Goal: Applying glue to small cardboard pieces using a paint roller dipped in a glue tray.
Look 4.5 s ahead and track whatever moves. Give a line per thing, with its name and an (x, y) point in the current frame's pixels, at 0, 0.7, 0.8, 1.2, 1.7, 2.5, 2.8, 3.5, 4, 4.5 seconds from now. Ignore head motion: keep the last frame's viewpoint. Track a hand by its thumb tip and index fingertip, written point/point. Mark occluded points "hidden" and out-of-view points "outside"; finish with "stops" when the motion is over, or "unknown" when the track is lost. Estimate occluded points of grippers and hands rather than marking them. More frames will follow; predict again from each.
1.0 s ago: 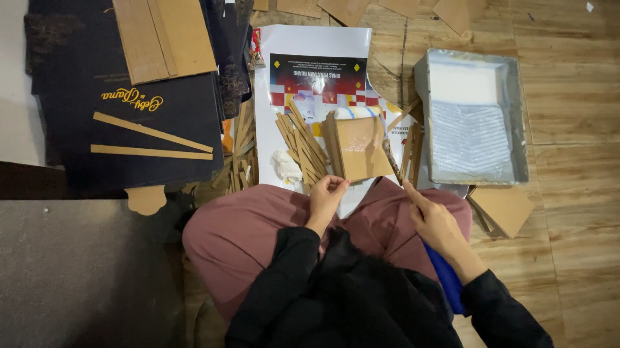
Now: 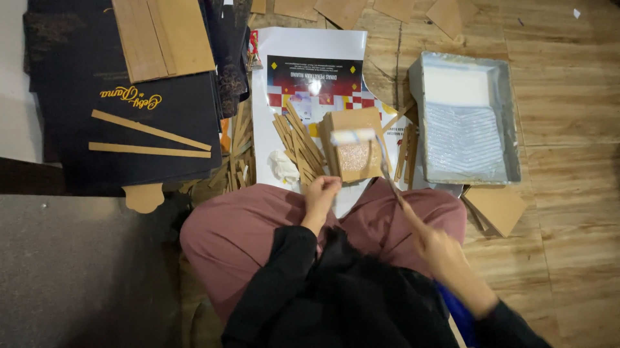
paint roller with blue handle: (401, 201) (394, 182) (398, 202) (402, 208) (417, 238) (411, 169) (424, 223) (422, 220) (453, 197) (488, 222)
left hand: (339, 184)/(337, 181) (300, 170)/(302, 169) (300, 170)/(303, 169) (309, 172)/(312, 170) (330, 175)/(331, 175) (339, 177)/(338, 177) (338, 179)/(339, 179) (337, 179)/(339, 178) (334, 184)/(344, 199) (408, 205)/(395, 209)
right hand: (419, 237)/(407, 200) (403, 208)/(393, 180) (415, 240)/(402, 205) (418, 244)/(405, 210) (435, 273)/(423, 240) (424, 191)/(413, 164) (442, 258)/(431, 227) (445, 259)/(428, 223) (461, 234)/(453, 201) (493, 254)/(490, 224)

